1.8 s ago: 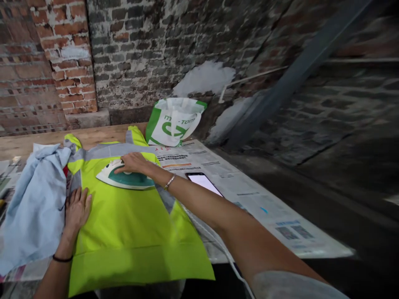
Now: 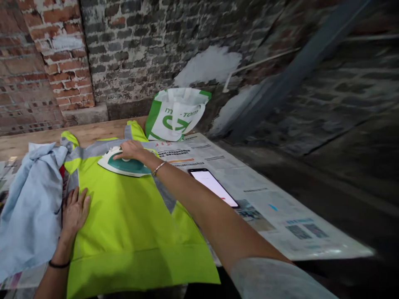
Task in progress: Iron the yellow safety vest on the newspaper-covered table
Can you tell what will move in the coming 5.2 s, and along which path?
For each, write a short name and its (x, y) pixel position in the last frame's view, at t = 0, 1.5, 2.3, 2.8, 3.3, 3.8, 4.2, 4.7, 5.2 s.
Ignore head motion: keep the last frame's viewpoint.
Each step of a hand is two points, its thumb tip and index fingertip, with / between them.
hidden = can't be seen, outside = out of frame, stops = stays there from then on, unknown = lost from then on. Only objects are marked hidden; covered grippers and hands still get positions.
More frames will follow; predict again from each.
white and teal clothes iron: (125, 164) (115, 169) (127, 226) (128, 177) (122, 155) (128, 199) (126, 205) (116, 164) (127, 176)
right hand: (112, 158)/(122, 152) (102, 160)/(112, 154) (121, 225)/(126, 210) (119, 176)/(126, 166) (113, 154)/(120, 146) (116, 197)/(127, 188) (111, 202)/(123, 190) (106, 154)/(113, 150) (113, 160)/(117, 165)

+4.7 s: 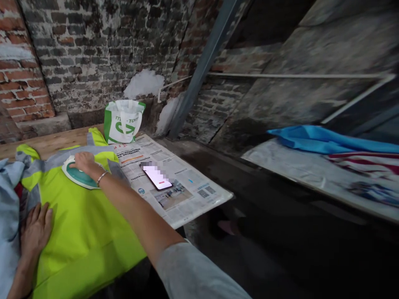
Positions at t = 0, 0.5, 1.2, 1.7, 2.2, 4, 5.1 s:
white and teal clothes iron: (80, 174) (91, 183) (91, 196) (88, 198) (84, 199) (78, 177) (97, 185)
left hand: (47, 211)/(46, 204) (46, 211)/(47, 203) (106, 210)/(83, 192) unknown
right hand: (69, 166)/(76, 161) (76, 170)/(80, 174) (103, 179)/(100, 176) (106, 178)/(103, 173) (106, 178)/(103, 173) (104, 174)/(103, 168) (107, 173)/(104, 168)

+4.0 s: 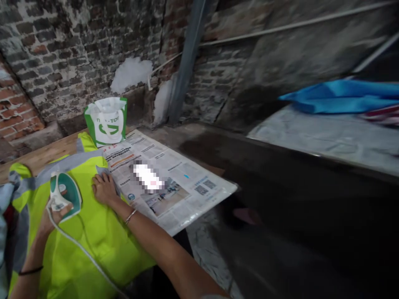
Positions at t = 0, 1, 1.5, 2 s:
white and teal clothes iron: (64, 196) (82, 202) hidden hidden
left hand: (73, 202)/(66, 194) (88, 215)/(82, 202) unknown

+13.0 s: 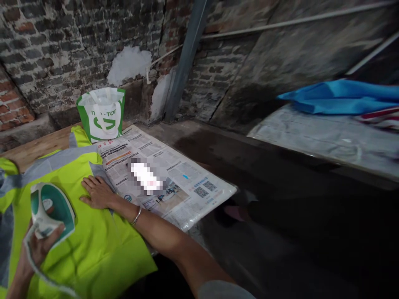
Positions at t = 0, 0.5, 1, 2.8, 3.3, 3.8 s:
white and teal clothes iron: (52, 213) (49, 220) (47, 226) (68, 228) (73, 206) (77, 187)
right hand: (78, 198)/(81, 183) (81, 200)/(82, 185) (89, 208)/(88, 194) (91, 198)/(85, 190) (97, 189)/(92, 183) (98, 188)/(92, 181)

